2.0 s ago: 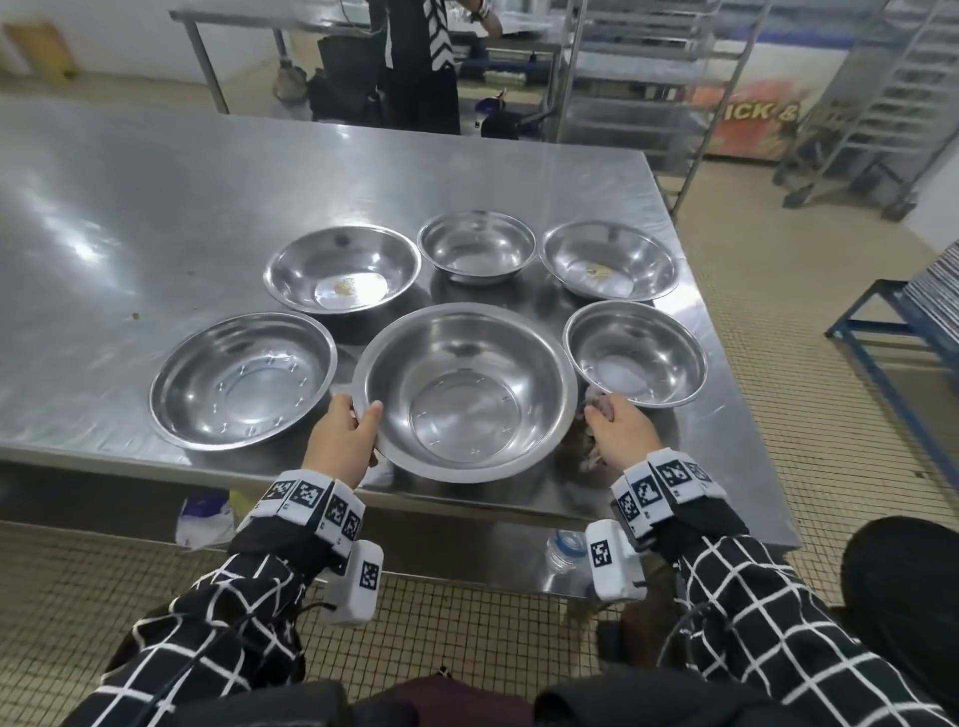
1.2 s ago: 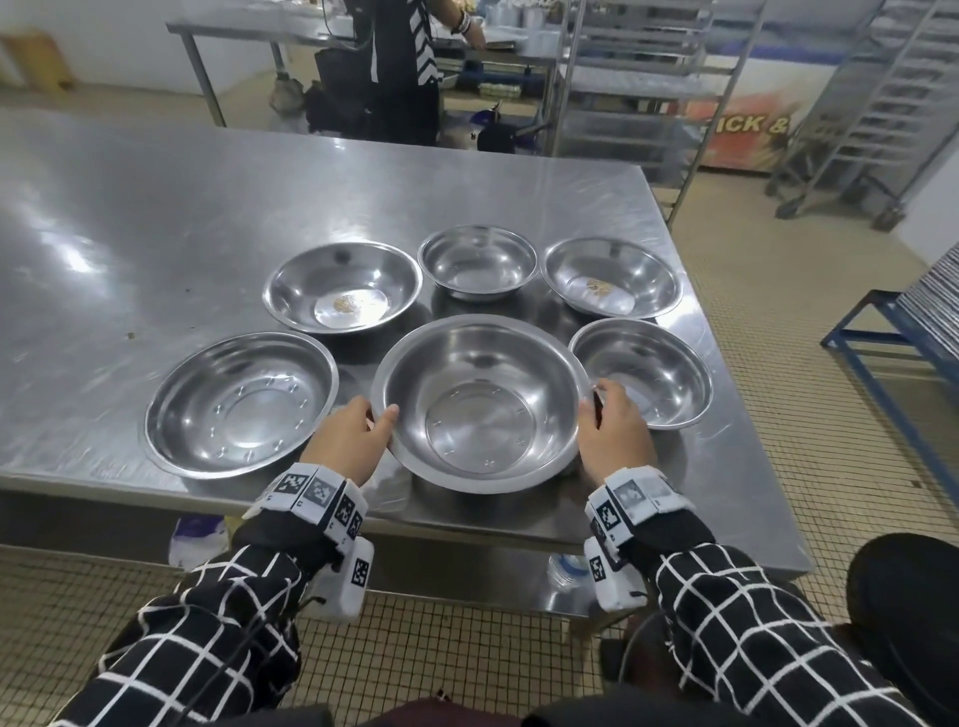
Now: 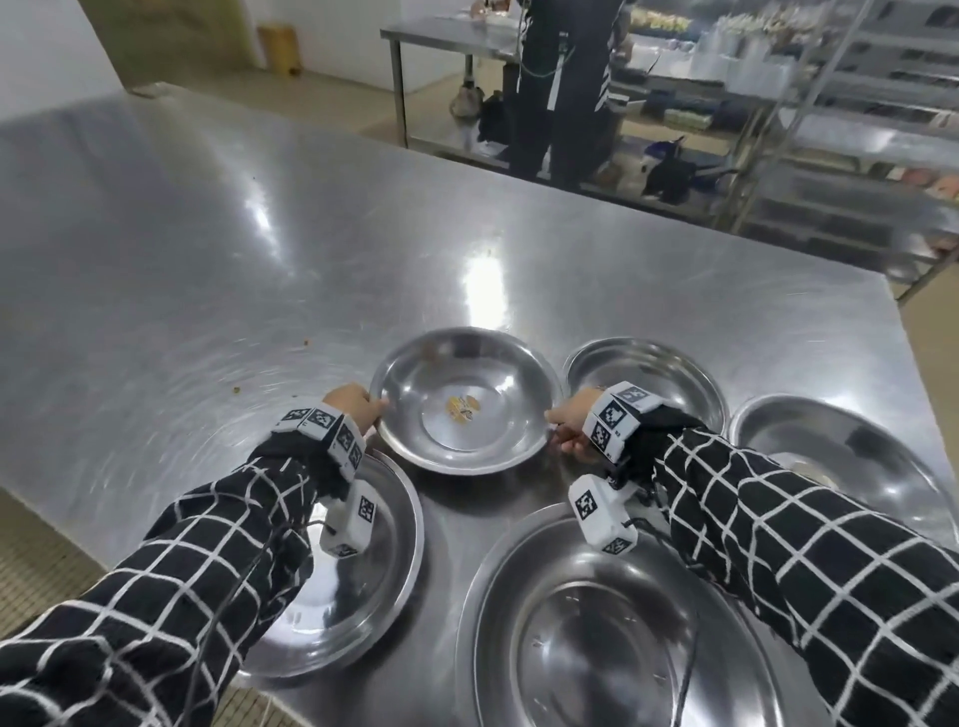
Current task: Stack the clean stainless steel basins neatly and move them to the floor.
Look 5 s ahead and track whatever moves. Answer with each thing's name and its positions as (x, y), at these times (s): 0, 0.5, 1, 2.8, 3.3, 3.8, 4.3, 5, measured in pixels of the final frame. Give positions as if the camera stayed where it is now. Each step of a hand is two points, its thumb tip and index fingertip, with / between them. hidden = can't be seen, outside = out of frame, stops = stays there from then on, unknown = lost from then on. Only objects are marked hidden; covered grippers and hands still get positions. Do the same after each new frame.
steel basin with sticker: (466, 400) (512, 364) (631, 588) (598, 651) (598, 651) (598, 651) hidden hidden
steel basin with sticker: (839, 465) (839, 465) (839, 465) (807, 482) (835, 446) (735, 542) (610, 628) (589, 634)
left hand: (388, 400)/(373, 427) (415, 355)/(409, 386) (492, 518)/(455, 560) (763, 480)/(736, 476) (780, 459)/(773, 478) (614, 582)/(583, 602) (484, 676)/(450, 710) (559, 464)/(536, 479)
right hand: (549, 418)/(553, 433) (622, 378)/(619, 398) outside unknown

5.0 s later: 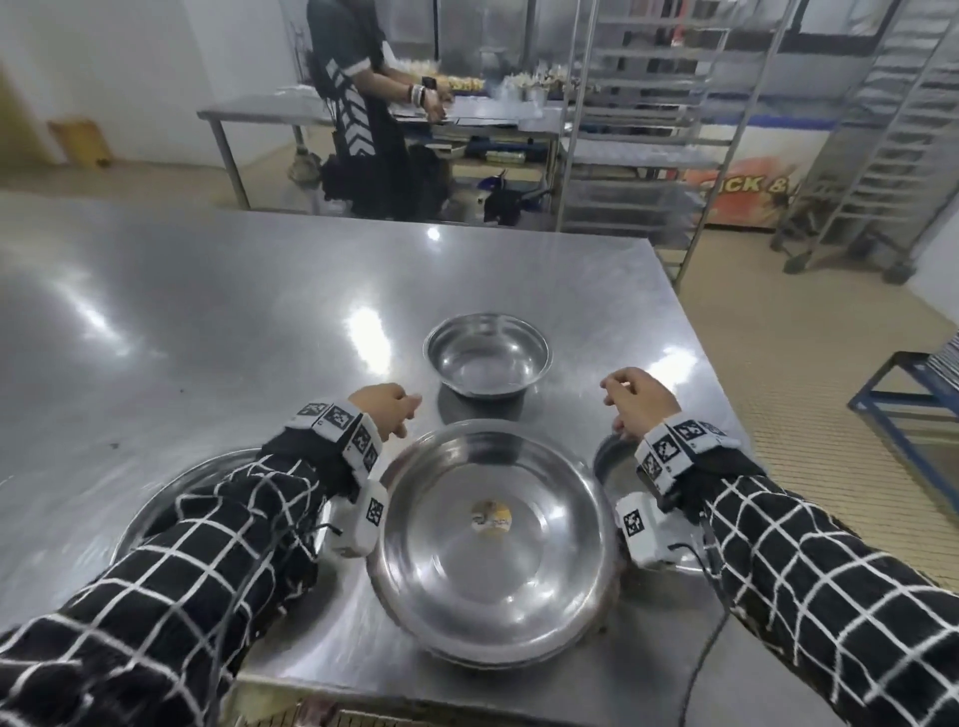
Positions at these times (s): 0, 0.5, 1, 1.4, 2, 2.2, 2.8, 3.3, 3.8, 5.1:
medium steel basin: (487, 355) (488, 352) (487, 322) (500, 344) (486, 505) (490, 511) (494, 519) (494, 519) (494, 519) hidden
embossed steel basin: (187, 502) (187, 502) (187, 502) (187, 502) (187, 502) (187, 502) (187, 502) (235, 540) (243, 461) (486, 517)
left hand: (418, 394)/(407, 414) (437, 369)/(423, 368) (438, 339)/(432, 337) (426, 350)/(419, 363) (395, 511)/(381, 543) (398, 522)/(381, 543) (205, 520)/(205, 547) (158, 620)/(174, 659) (143, 526)/(168, 551) (407, 491)/(376, 515)
right hand: (606, 381)/(600, 386) (541, 350)/(544, 362) (547, 325)/(545, 325) (579, 352)/(581, 359) (582, 496)/(595, 505) (577, 498)/(593, 503) (378, 413)/(387, 419) (284, 463)/(302, 452) (329, 385)/(328, 379) (597, 520)/(603, 518)

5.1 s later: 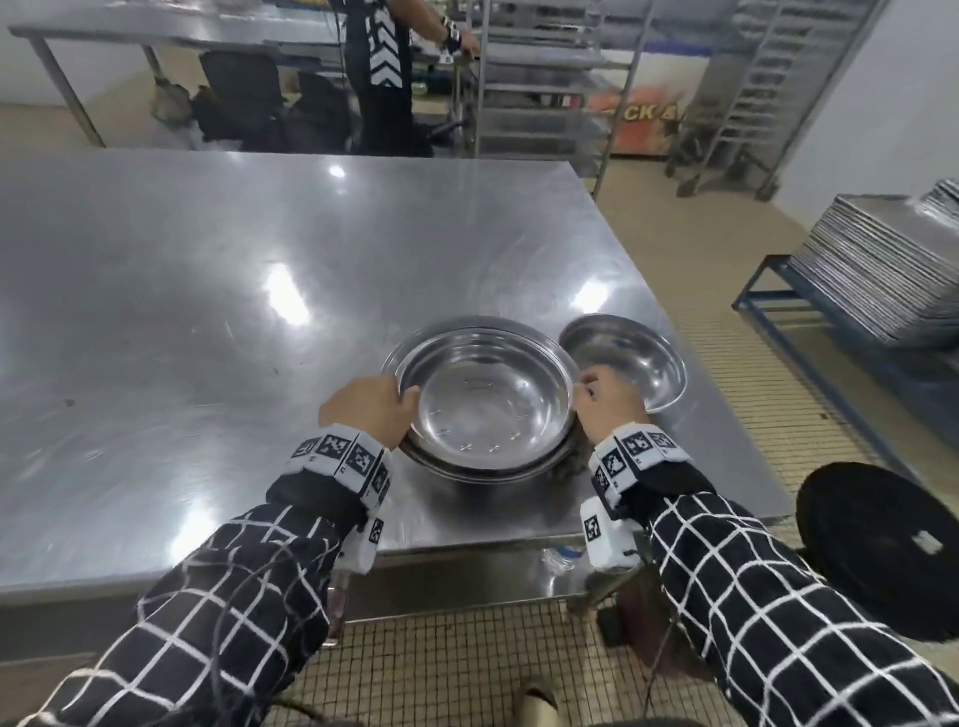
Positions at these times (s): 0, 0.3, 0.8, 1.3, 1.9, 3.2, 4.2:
large steel basin: (482, 405) (482, 405) (482, 405) (482, 405) (482, 405) (505, 496) (499, 687)
small steel basin: (623, 361) (623, 361) (632, 364) (654, 353) (563, 334) (510, 506) (503, 699)
left hand: (418, 383)/(392, 409) (559, 374)/(545, 401) (634, 398)/(630, 429) (645, 377)/(647, 391) (496, 333)/(492, 349) (439, 548)/(412, 562) outside
right hand: (578, 384)/(581, 385) (670, 402)/(663, 407) (704, 379)/(694, 389) (703, 369)/(697, 375) (632, 347)/(635, 356) (590, 516)/(601, 511) (572, 709)/(588, 682)

